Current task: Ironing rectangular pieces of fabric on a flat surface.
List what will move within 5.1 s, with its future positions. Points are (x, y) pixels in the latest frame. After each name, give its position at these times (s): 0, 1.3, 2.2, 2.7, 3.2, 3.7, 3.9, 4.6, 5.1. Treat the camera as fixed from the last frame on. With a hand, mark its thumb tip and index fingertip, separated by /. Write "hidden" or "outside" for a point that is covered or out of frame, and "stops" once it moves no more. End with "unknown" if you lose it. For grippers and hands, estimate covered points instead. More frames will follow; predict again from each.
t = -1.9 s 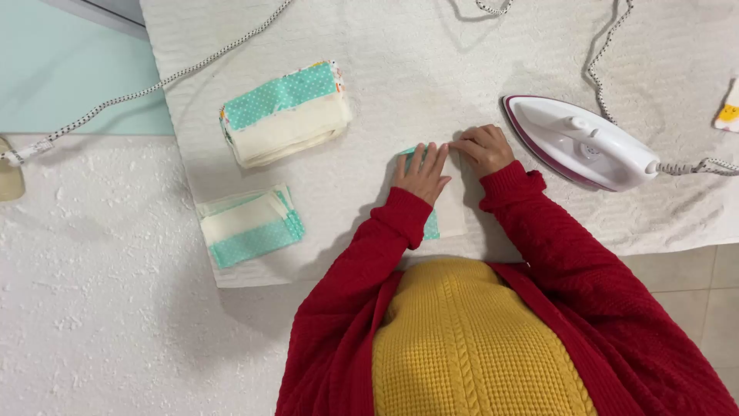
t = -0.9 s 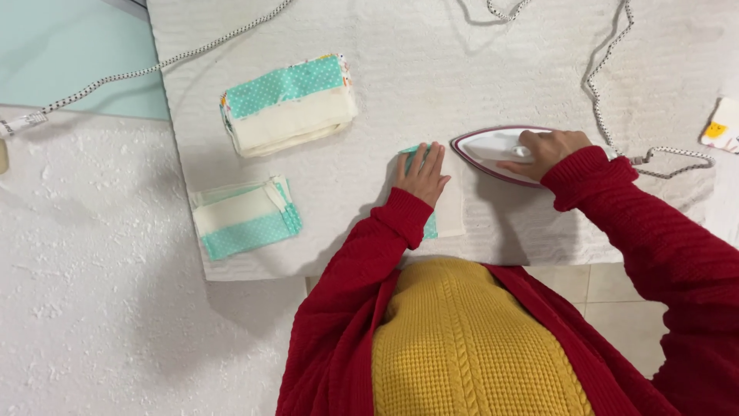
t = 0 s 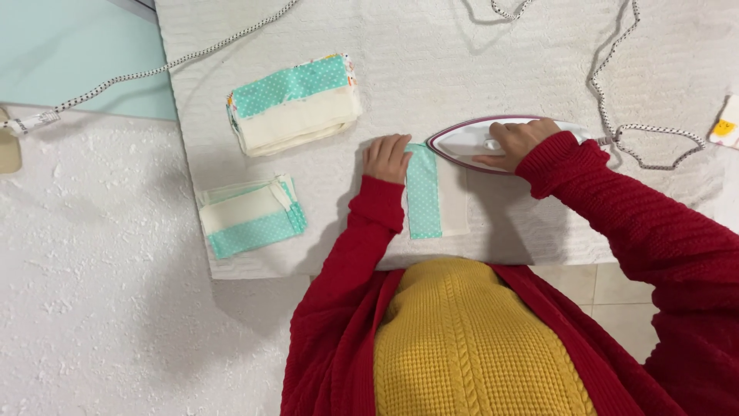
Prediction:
white and magenta iron: (508, 144) (461, 128) (495, 141) (511, 138) (462, 129) (461, 130) (464, 132) (514, 146) (462, 136)
left hand: (409, 153)/(407, 137) (369, 162)/(370, 154) (373, 174)/(403, 146) (372, 175)/(405, 147) (367, 169)/(375, 148) (364, 170)/(373, 148) (369, 170)/(379, 151) (382, 176)/(406, 148) (366, 167)/(368, 153)
right hand: (476, 158)/(504, 137) (432, 149)/(456, 123) (467, 161)/(487, 136) (485, 151)/(513, 129) (430, 152)/(455, 128) (434, 152)/(458, 129) (437, 154)/(458, 130) (485, 163)/(510, 143) (429, 151)/(454, 130)

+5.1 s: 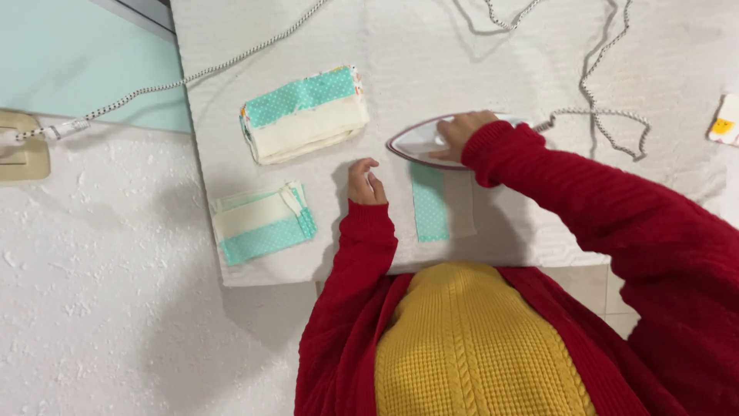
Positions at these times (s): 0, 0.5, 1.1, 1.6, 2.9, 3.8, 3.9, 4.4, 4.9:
white and magenta iron: (460, 140) (449, 142) (457, 147) (507, 154) (553, 155) stops
mint dotted and cream fabric rectangle: (443, 196) (443, 196) (443, 196) (443, 196) (313, 188) (256, 229) stops
mint dotted and cream fabric rectangle: (305, 112) (305, 112) (305, 112) (305, 112) (305, 112) (297, 119) (300, 117) (333, 112) (441, 181)
left hand: (369, 175)/(370, 161) (367, 172)/(364, 161) (367, 172)/(366, 158) (412, 165)/(417, 146) (257, 193)/(232, 183) (352, 135)/(347, 118) (350, 131)/(347, 114) (324, 115)/(322, 107) (429, 187)/(419, 156)
right hand: (428, 157)/(452, 138) (422, 162)/(443, 141) (425, 158)/(449, 141) (473, 158)/(502, 145) (349, 191)/(340, 160) (512, 172)/(518, 154) (546, 171)/(553, 141) (564, 145)/(569, 108) (456, 154)/(460, 154)

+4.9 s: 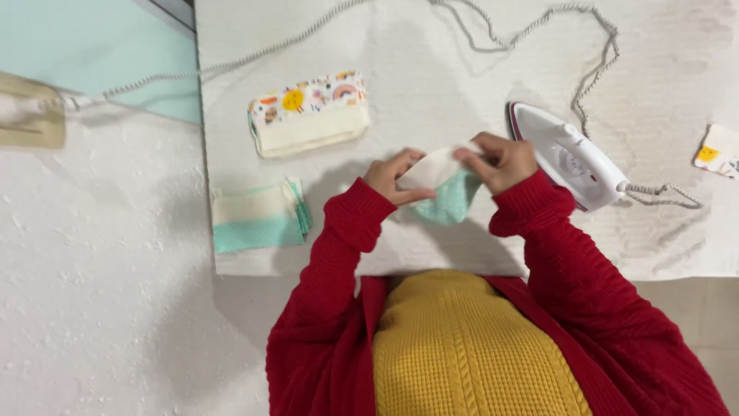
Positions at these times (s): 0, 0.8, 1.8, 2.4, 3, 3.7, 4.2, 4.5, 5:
white and magenta iron: (566, 157) (566, 157) (457, 194) (478, 186) (475, 189) (439, 185) (521, 173) (561, 162) (561, 162)
mint dotted and cream fabric rectangle: (441, 183) (435, 180) (435, 180) (435, 180) (435, 180) (435, 180) (435, 180) (435, 180) (447, 162)
left hand: (430, 187)/(421, 158) (378, 194)/(388, 183) (393, 181)/(384, 189) (393, 184)/(383, 192) (392, 187)/(383, 195) (381, 190)/(372, 186) (392, 183)/(376, 180) (392, 183)/(383, 182) (446, 179)/(451, 176)
right hand: (457, 158)/(460, 159) (526, 161)/(525, 155) (447, 184)/(466, 179) (470, 179)/(491, 180) (473, 181)/(492, 181) (432, 184)/(451, 175) (522, 166)/(542, 170) (546, 143)/(582, 123) (484, 115)/(442, 145)

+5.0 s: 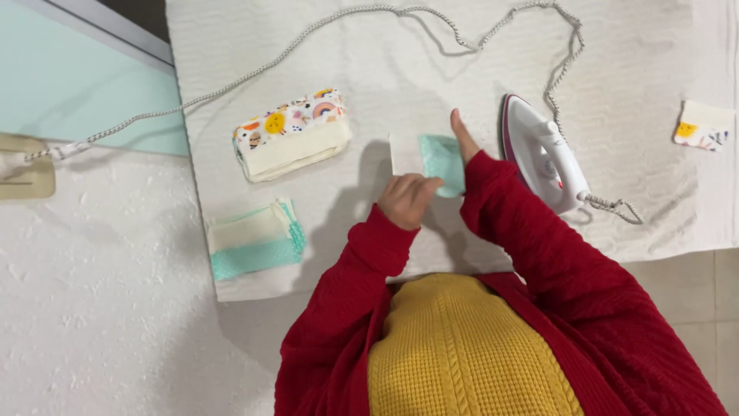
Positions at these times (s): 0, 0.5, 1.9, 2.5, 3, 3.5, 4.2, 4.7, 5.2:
white and magenta iron: (543, 156) (543, 156) (543, 156) (543, 156) (543, 156) (529, 151) (517, 153) (499, 152) (511, 144)
mint dotted and cream fabric rectangle: (427, 165) (417, 199) (421, 204) (427, 201) (419, 198) (418, 202) stops
left hand: (427, 183)/(431, 180) (433, 246)/(441, 233) (398, 170)/(403, 163) (401, 181)/(407, 162) (421, 178)/(414, 152) (418, 181)/(413, 153) (425, 180)/(419, 153) (408, 176)/(408, 156) (404, 182)/(420, 164)
right hand: (459, 114)/(425, 147) (425, 163)/(426, 145) (433, 158)/(431, 154) (441, 159)/(435, 150) (446, 190)/(432, 138) (515, 139)/(541, 143) (500, 167)/(520, 144) (484, 170)/(500, 145) (496, 162)/(514, 135)

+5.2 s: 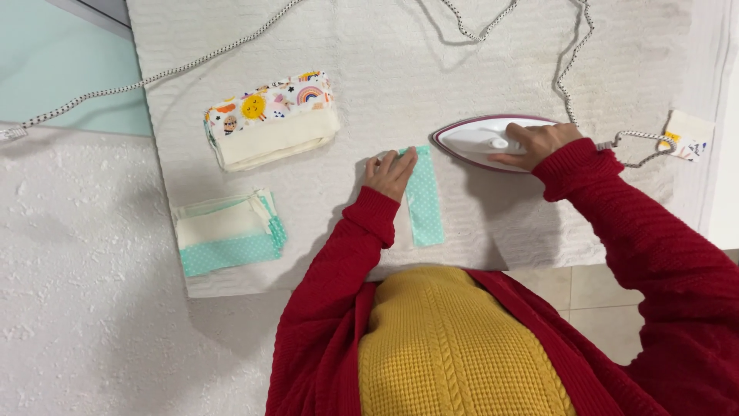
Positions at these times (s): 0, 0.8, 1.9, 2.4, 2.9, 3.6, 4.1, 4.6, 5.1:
white and magenta iron: (510, 144) (502, 145) (495, 148) (488, 143) (470, 138) (461, 135) (453, 134) (412, 147) (414, 146)
left hand: (394, 173)/(412, 156) (393, 175)/(416, 157) (402, 171)/(411, 161) (399, 169)/(405, 163) (385, 173)/(388, 170) (372, 157)/(371, 153) (361, 158)/(362, 153) (327, 177)/(321, 167) (343, 177)/(337, 171)
right hand: (492, 160)/(511, 134) (486, 162)/(505, 138) (479, 167)/(497, 141) (469, 163)/(485, 134) (453, 159)/(468, 131) (445, 157)/(457, 126) (433, 154)/(447, 124) (388, 169)/(397, 137) (388, 168)/(406, 148)

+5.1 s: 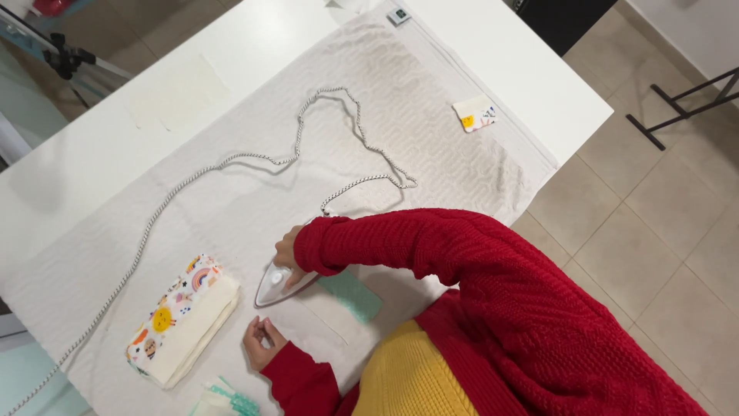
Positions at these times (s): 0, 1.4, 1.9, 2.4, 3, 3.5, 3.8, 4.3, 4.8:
white and magenta iron: (290, 263) (287, 265) (316, 247) (342, 216) (314, 269) (317, 268) (346, 241) (366, 223) (368, 219)
left hand: (265, 319)/(256, 319) (258, 323)/(261, 319) (266, 324)/(266, 320) (276, 309)/(270, 303) (253, 333)/(253, 327) (255, 333)/(255, 326) (282, 288)/(275, 282) (308, 280)/(298, 276) (306, 279)/(299, 277)
right hand: (289, 290)/(296, 263) (284, 291)/(294, 262) (301, 271)/(308, 244) (319, 233)/(339, 206) (291, 287)/(307, 259) (295, 283)/(310, 257) (326, 250)/(343, 231) (343, 244)/(343, 217) (347, 296)/(342, 270)

